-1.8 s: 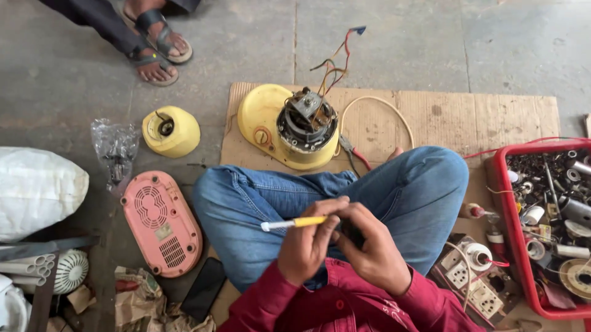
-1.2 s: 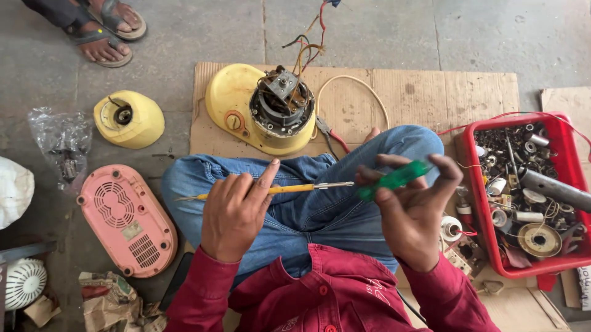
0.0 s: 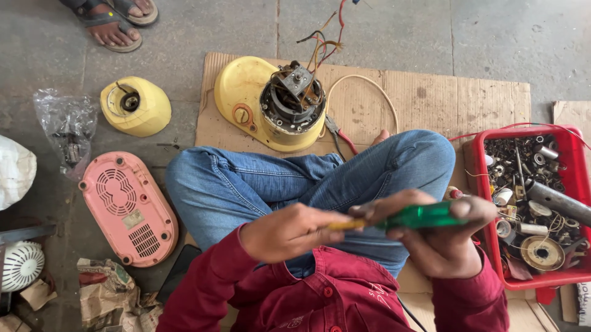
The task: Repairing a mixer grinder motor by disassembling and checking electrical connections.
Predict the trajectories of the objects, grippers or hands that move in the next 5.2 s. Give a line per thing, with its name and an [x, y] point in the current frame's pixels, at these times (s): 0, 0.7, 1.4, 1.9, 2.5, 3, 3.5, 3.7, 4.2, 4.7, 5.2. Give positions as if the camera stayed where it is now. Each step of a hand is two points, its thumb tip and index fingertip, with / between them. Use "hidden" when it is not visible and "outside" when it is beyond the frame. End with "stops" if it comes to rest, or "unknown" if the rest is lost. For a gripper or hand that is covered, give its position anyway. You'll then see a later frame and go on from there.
yellow screwdriver shaft: [337, 225] [399, 58] [267, 47] [261, 58] [260, 48] [270, 48] [268, 44] [265, 50] [277, 43] [270, 37] [272, 33]
green screwdriver handle: [420, 218] [483, 21] outside outside outside outside [284, 1] outside outside outside outside
left hand: [343, 238]/[359, 226] [309, 125]/[260, 76] [305, 121]/[272, 86] [304, 120]/[272, 86] [303, 118]/[271, 87] [304, 118]/[271, 85] [304, 118]/[271, 84] [304, 119]/[272, 85] [303, 120]/[261, 81] [304, 119]/[270, 84] [305, 119]/[272, 83]
right hand: [392, 228]/[422, 205] [490, 48]/[466, 39] [306, 13]/outside [303, 30]/outside outside [299, 2]/outside [305, 6]/outside [312, 16]/outside outside outside outside

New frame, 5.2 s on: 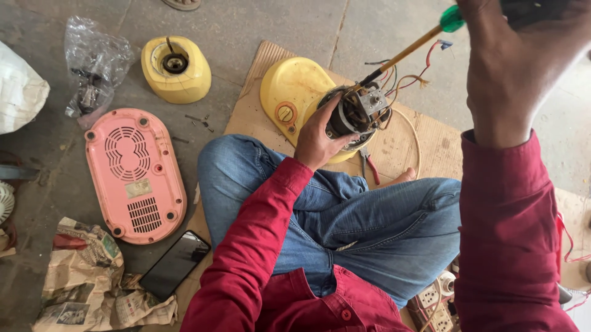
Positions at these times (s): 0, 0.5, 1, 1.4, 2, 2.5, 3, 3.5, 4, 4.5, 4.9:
green screwdriver handle: [453, 18] [454, 14] outside [455, 6] outside outside outside outside outside outside outside
left hand: [357, 138]/[339, 93] [357, 138]/[340, 93] [356, 137]/[330, 84] [357, 138]/[333, 87] [357, 138]/[338, 91] [357, 137]/[339, 91] [356, 136]/[339, 90] [356, 137]/[339, 90] [357, 137]/[333, 86] stops
right hand: [471, 13]/outside [470, 5]/outside [457, 5]/outside outside [459, 1]/outside outside [422, 3]/outside [460, 16]/outside [446, 17]/outside [451, 5]/outside [444, 16]/outside

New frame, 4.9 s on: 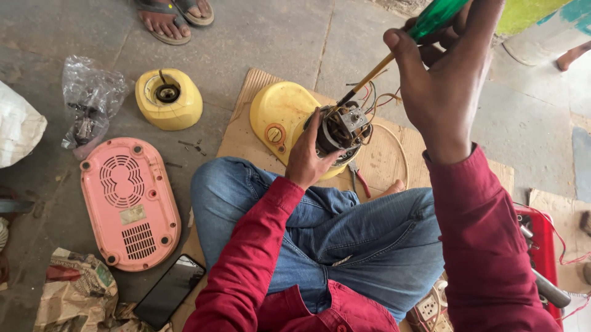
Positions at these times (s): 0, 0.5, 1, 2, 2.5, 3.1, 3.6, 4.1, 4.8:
yellow screwdriver shaft: [368, 78] [493, 122] [514, 147] [504, 138] [492, 125] [489, 117] [483, 125] [493, 121] [480, 124]
green screwdriver handle: [436, 17] outside [556, 99] [544, 100] [531, 95] [516, 89] [537, 81] [549, 78] [534, 74]
left hand: [343, 153]/[314, 108] [354, 161]/[332, 112] [396, 151]/[401, 140] [392, 139]/[401, 125] [391, 138]/[398, 125] [389, 138]/[394, 125] stops
right hand: [405, 49]/outside [557, 115]/outside [521, 116]/[589, 91] [513, 98]/[560, 84] [513, 85]/[522, 83] [521, 86]/[526, 88] [507, 83]/[556, 74] [516, 88]/[571, 74] [495, 80]/[563, 64]

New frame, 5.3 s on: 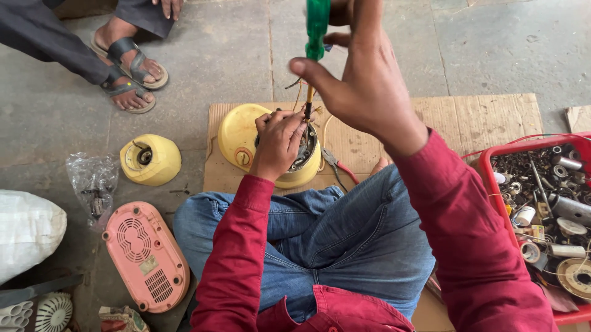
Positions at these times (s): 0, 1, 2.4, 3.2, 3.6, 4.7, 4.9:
yellow screwdriver shaft: [309, 98] [309, 99] [310, 93] [306, 94] [307, 93] [307, 90] [298, 103]
green screwdriver handle: [317, 26] [317, 29] [329, 18] [319, 20] [320, 20] [312, 45] [311, 49]
right hand: [301, 57]/outside [298, 62]/outside [304, 56]/outside [298, 61]/outside [298, 55]/outside outside outside/[297, 7]

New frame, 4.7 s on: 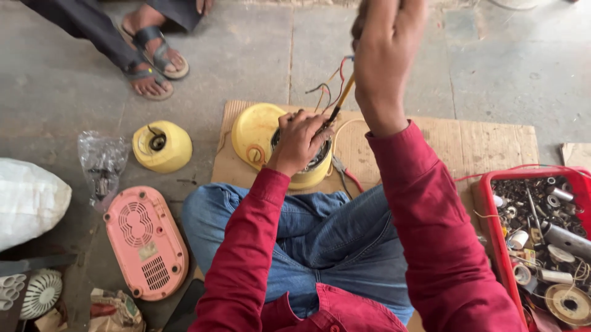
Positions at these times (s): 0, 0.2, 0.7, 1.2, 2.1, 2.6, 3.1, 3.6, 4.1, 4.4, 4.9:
yellow screwdriver shaft: [342, 99] [340, 107] [346, 104] [347, 107] [348, 115] [342, 115] [337, 115] [348, 67] [254, 106] stops
green screwdriver handle: [361, 57] [359, 61] [360, 52] [365, 70] [368, 68] [385, 49] [403, 29] [422, 7] [280, 47] [282, 55] [284, 52]
left hand: [330, 131]/[330, 118] [332, 136]/[334, 126] [332, 135]/[332, 124] [333, 136]/[332, 125] [332, 140]/[333, 131] [329, 138]/[329, 127] [331, 138]/[331, 126] [268, 140]/[266, 123] [283, 146]/[285, 123] [284, 147]/[284, 121] [286, 147]/[281, 118]
right hand: outside/[377, 12] outside/[352, 23] outside/[373, 8] [383, 12]/[390, 57] [365, 9]/[373, 49] unknown

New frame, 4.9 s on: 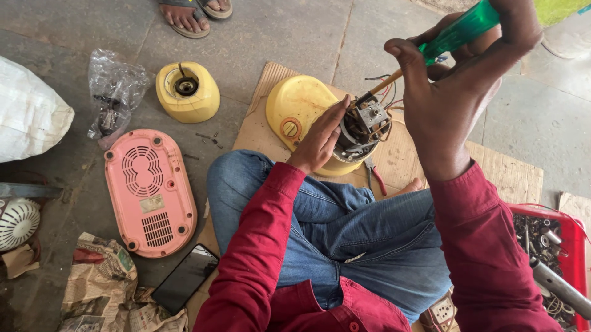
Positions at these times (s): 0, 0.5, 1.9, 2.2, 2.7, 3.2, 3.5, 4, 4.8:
yellow screwdriver shaft: [379, 88] [369, 83] [392, 72] [390, 70] [385, 72] [383, 79] [384, 83] [383, 84] [404, 160]
green screwdriver handle: [459, 32] [436, 18] [445, 16] [424, 29] [417, 31] [412, 41] [430, 31] [423, 48] [412, 159]
left hand: [337, 129]/[347, 96] [340, 133]/[344, 94] [361, 153]/[344, 103] [360, 154]/[345, 109] [358, 153]/[342, 105] [358, 154]/[341, 109] [356, 154]/[337, 108] [353, 158]/[335, 112] [365, 164]/[340, 112]
right hand: [404, 55]/[486, 16] [385, 43]/outside outside outside outside/[451, 8] outside/[445, 1] outside/[431, 3] outside/[468, 34] [447, 228]/[448, 227]

